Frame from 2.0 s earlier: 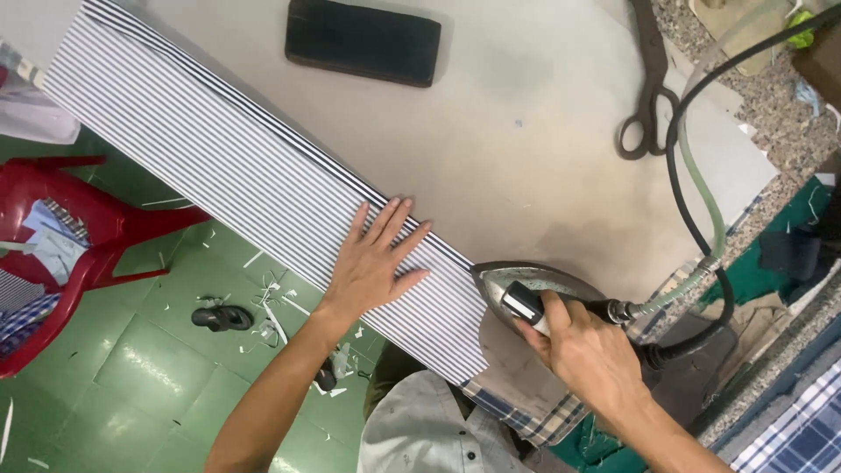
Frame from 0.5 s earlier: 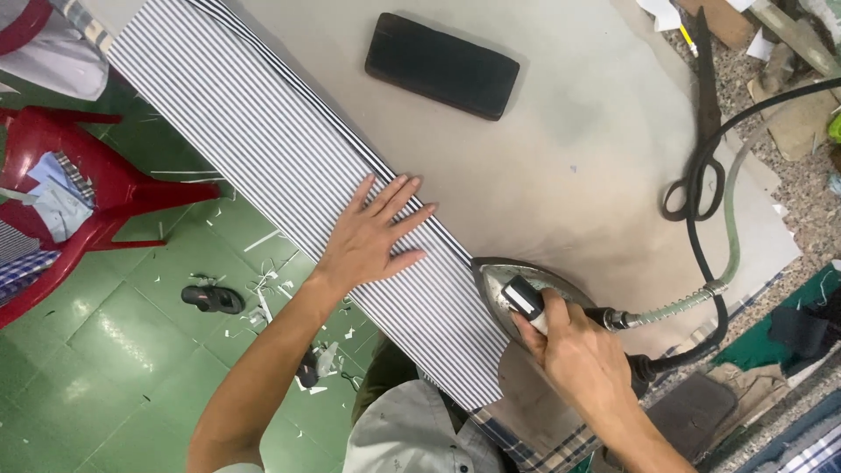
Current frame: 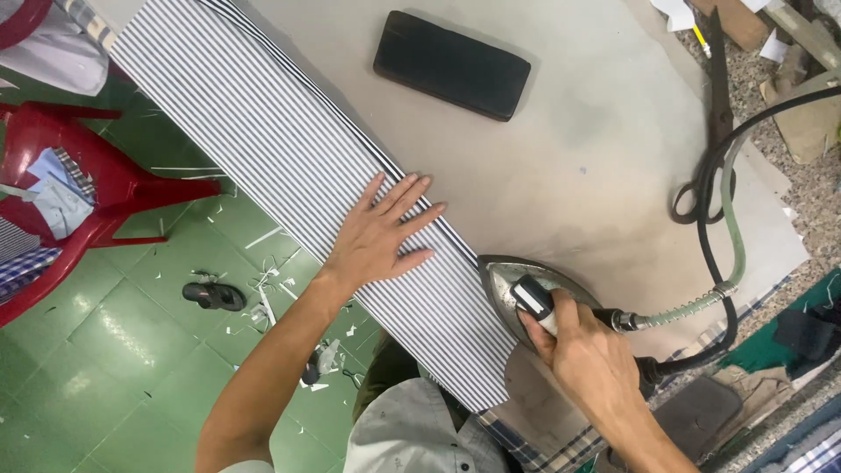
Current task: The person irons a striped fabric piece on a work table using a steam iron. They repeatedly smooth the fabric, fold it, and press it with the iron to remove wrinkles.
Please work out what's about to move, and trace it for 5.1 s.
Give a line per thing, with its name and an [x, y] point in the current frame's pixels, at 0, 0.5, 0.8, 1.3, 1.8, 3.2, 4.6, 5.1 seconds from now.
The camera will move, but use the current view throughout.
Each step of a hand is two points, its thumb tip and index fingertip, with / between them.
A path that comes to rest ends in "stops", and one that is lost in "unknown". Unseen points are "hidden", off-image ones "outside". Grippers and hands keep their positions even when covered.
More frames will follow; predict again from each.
steam iron: [555, 302] [524, 270] [519, 268] [522, 266] [520, 265] [466, 207] [432, 175] [432, 175]
black rectangular pressing block: [452, 64] [452, 64] [452, 64] [452, 64] [452, 64] [452, 64] [483, 3] [548, 332]
left hand: [436, 251]/[447, 205] [435, 249]/[444, 204] [405, 216]/[414, 170] [392, 204]/[403, 159] [393, 205]/[404, 159] [334, 140]/[346, 96] [338, 146]/[331, 84] [341, 148]/[339, 91]
right hand: [525, 321]/[559, 300] [490, 279]/[524, 261] [489, 277]/[522, 254] [489, 282]/[521, 250] [487, 277]/[520, 249] [433, 221]/[470, 190] [467, 100]/outside [515, 350]/[556, 308]

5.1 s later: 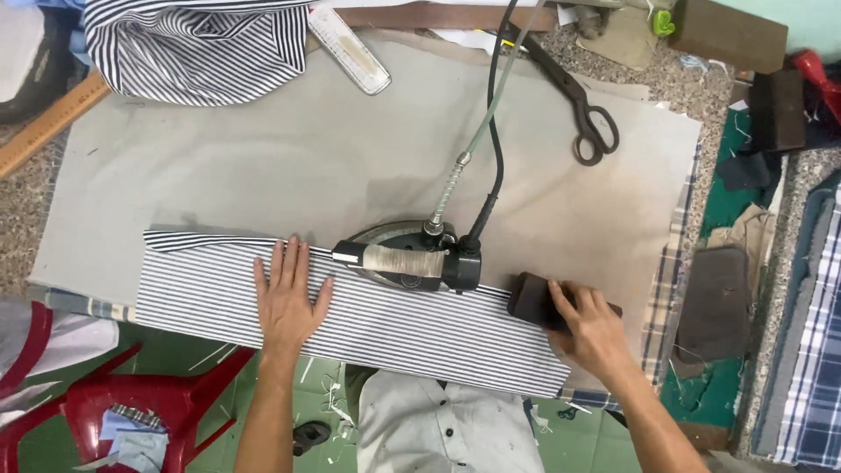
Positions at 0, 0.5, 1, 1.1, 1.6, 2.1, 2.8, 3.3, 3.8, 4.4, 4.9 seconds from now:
steam iron: [405, 258] [405, 258] [405, 258] [405, 258] [395, 253] [400, 253] [332, 239] [330, 236] [311, 233] [289, 227] [289, 226]
black rectangular pressing block: [562, 305] [512, 301] [526, 304] stops
left hand: [331, 282]/[305, 244] [328, 280]/[309, 244] [284, 267]/[270, 233] [272, 264]/[257, 229] [256, 263]/[244, 228] [252, 262]/[243, 228] [248, 260]/[238, 227] [215, 254]/[203, 217] [215, 253]/[202, 216] [214, 251]/[202, 213] [206, 250]/[190, 217]
right hand: [550, 333]/[555, 285] [488, 323]/[491, 287] [420, 321]/[420, 312] [390, 302]/[388, 285] [370, 278]/[368, 232] [368, 275]/[380, 238] [295, 258]/[319, 227] [297, 261]/[316, 223] [282, 255]/[300, 220] [261, 248]/[283, 215] [263, 242]/[285, 216]

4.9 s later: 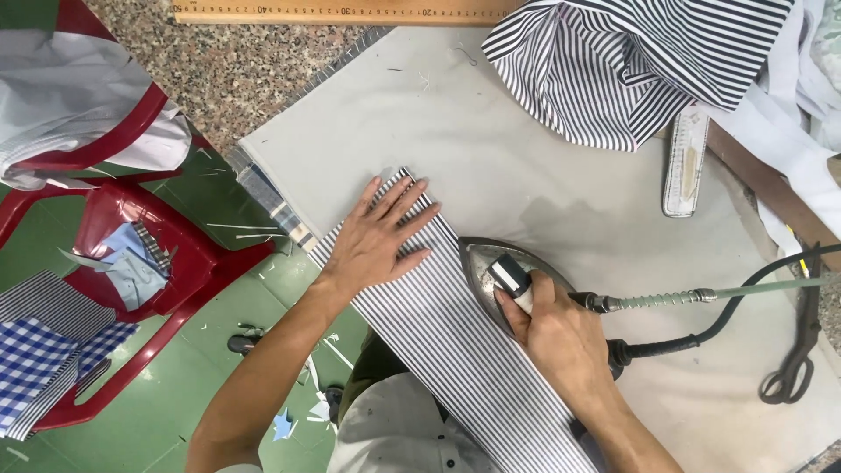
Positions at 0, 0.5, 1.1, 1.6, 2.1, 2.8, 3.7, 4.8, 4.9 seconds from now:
steam iron: [528, 290] [514, 272] [514, 274] [513, 281] [508, 267] [470, 218] [454, 211] [606, 305] [605, 332]
black rectangular pressing block: [589, 439] [589, 439] [589, 439] [589, 439] [589, 439] [589, 439] [511, 315] [392, 175] [389, 174]
left hand: [434, 251]/[441, 209] [434, 250]/[441, 208] [426, 243]/[434, 202] [421, 242]/[432, 196] [412, 222]/[417, 178] [459, 312]/[467, 299] [518, 356]/[544, 328] [397, 222]/[431, 177] [394, 216]/[430, 173]
right hand: [506, 297]/[534, 281] [490, 278]/[522, 261] [489, 279]/[522, 259] [547, 361]/[551, 316] [479, 270]/[517, 246] [436, 210]/[474, 202] [412, 187]/[453, 174] [590, 280]/[615, 267] [596, 306]/[616, 303]

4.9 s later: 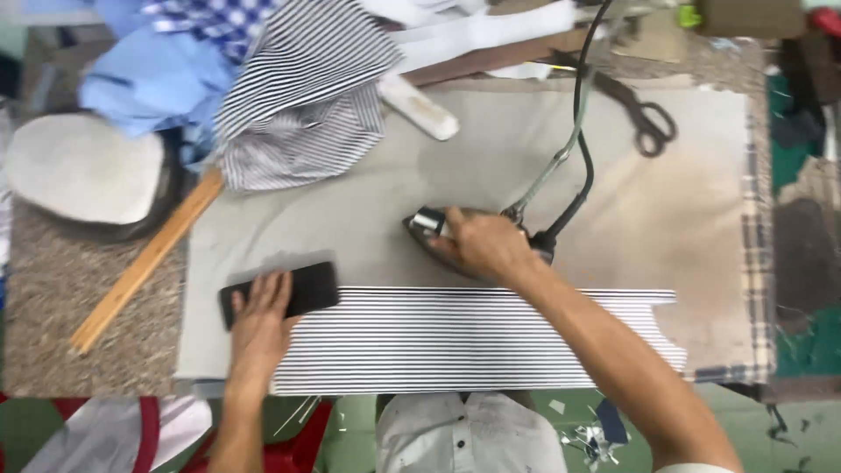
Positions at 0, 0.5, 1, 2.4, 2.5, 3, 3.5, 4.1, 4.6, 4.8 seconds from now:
steam iron: [473, 243] [588, 300] [735, 244] [723, 236] stops
black rectangular pressing block: [280, 294] [424, 289] [645, 290] [589, 204] stops
left hand: [298, 316]/[288, 272] [439, 313]/[440, 271] [649, 312]/[662, 275] [410, 309]/[391, 287] [392, 299]/[376, 278] [354, 309]/[353, 305] [338, 324]/[347, 311] [608, 378]/[612, 353] [668, 352]/[638, 314] [667, 350]/[638, 314]
right hand: [432, 242]/[453, 223] [566, 320]/[572, 296] [749, 221]/[766, 222] [632, 306]/[631, 294] [620, 304]/[617, 292] [603, 297]/[601, 281] [634, 324]/[619, 314] [642, 328]/[625, 313] [673, 331]/[657, 327] [676, 330]/[661, 326]

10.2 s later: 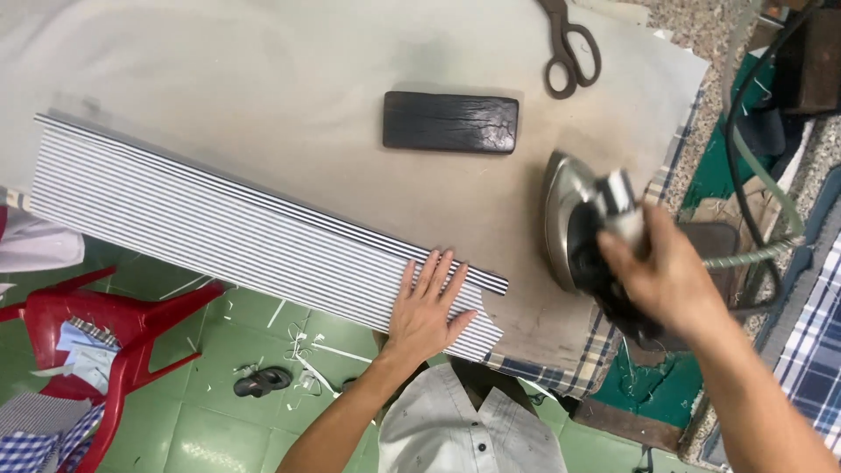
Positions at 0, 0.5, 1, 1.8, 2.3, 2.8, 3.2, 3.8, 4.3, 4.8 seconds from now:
steam iron: [602, 243] [553, 312] [546, 308] [544, 302] [508, 280] [504, 278] [486, 273] [452, 260] [451, 259] [401, 241]
left hand: [478, 311]/[466, 261] [476, 310]/[463, 262] [442, 296]/[427, 247] [438, 297]/[423, 245] [400, 280]/[383, 229] [395, 282]/[378, 229] [394, 282]/[377, 229] [340, 260]/[323, 209] stops
right hand: [605, 237]/[621, 214] [525, 339]/[547, 295] [518, 333]/[540, 289] [514, 330]/[536, 286] [475, 306]/[503, 269] [479, 309]/[500, 266] [458, 300]/[481, 260] [428, 284]/[451, 245] [433, 283]/[453, 245] [378, 264]/[406, 231]

